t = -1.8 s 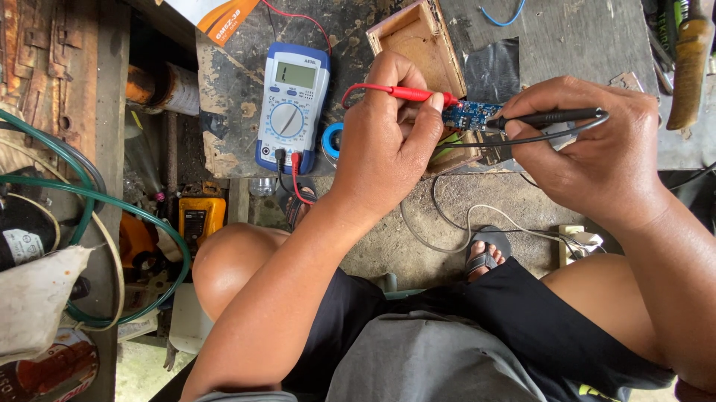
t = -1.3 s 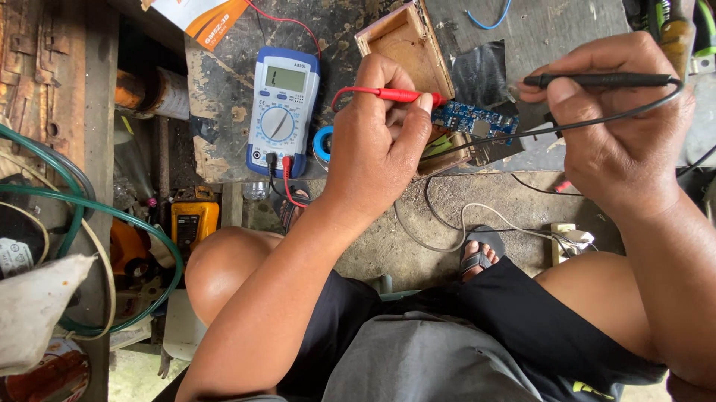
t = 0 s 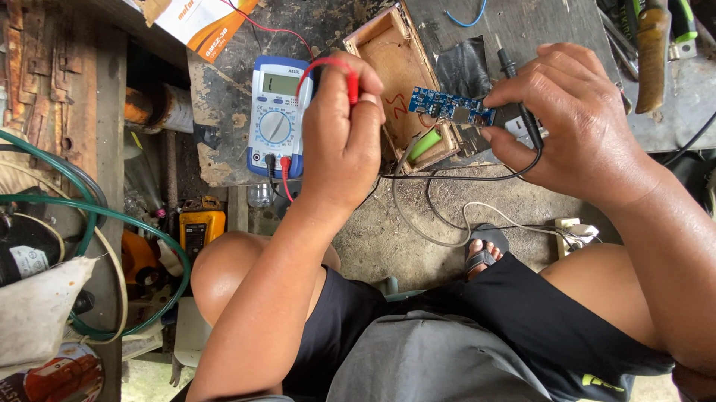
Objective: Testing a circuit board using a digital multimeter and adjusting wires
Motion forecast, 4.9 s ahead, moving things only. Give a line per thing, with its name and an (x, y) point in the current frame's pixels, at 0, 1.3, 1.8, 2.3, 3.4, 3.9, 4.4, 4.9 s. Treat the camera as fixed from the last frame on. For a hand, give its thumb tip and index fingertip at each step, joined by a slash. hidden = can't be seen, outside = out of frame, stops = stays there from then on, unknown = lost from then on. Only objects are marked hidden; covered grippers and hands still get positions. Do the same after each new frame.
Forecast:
red multimeter probe: (352, 87) (373, 132) (377, 136) (380, 113) (379, 113) (382, 110) (390, 106) (390, 107)
black multimeter probe: (521, 103) hidden hidden (521, 97) (492, 88) (494, 96) (496, 90) (487, 94)
blue circuit board: (452, 108) hidden hidden (471, 98) (437, 86) (440, 93) (440, 98) (439, 100)
left hand: (367, 105)/(377, 93) (397, 127)/(403, 126) (416, 135)/(406, 132) (414, 129)/(411, 121) (412, 111)/(427, 99) (427, 110)/(430, 103) (431, 118)/(436, 114) (433, 118)/(439, 114)

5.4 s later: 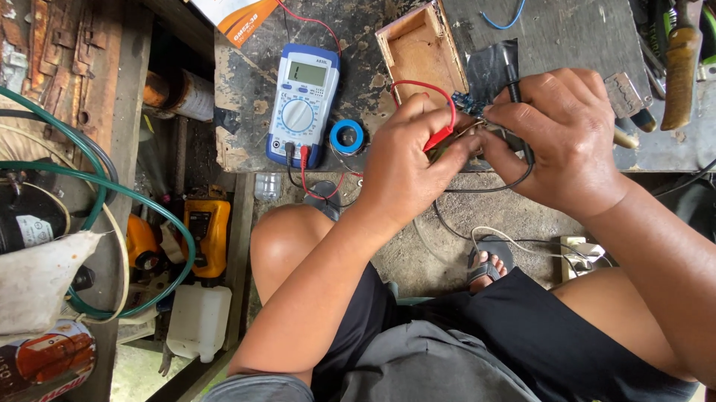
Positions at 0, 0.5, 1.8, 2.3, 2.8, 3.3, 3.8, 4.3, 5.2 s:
red multimeter probe: (437, 138) (456, 159) (427, 144) stops
short blue wire: (506, 27) (506, 27) (506, 27) (506, 27) (506, 27) (506, 27) (506, 27) (506, 27) (482, 21)
left hand: (476, 142)/(464, 127) (450, 159)/(458, 140) (441, 149)/(443, 134) (439, 144)/(439, 129) (438, 143)/(438, 130) (436, 144)/(439, 133) stops
right hand: (487, 137)/(489, 115) (489, 139)/(493, 112) (493, 149)/(490, 118) (494, 157)/(490, 122) (488, 158)/(491, 123) (484, 159)/(489, 121) (486, 159)/(491, 121) (495, 165)/(496, 110) (511, 26)/(505, 17)

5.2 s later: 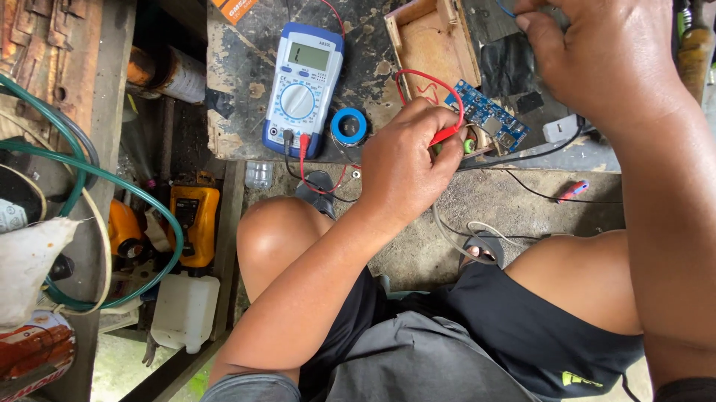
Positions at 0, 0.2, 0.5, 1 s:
short blue wire: (507, 10) (509, 8) (521, 29) (510, 87)
left hand: (455, 139)/(455, 133) (456, 140)/(456, 131) (459, 138)/(456, 129) (462, 136)/(449, 116)
right hand: (536, 17)/(531, 8) (535, 8)/(538, 9) (549, 26)/(548, 21) (532, 88)/(539, 83)

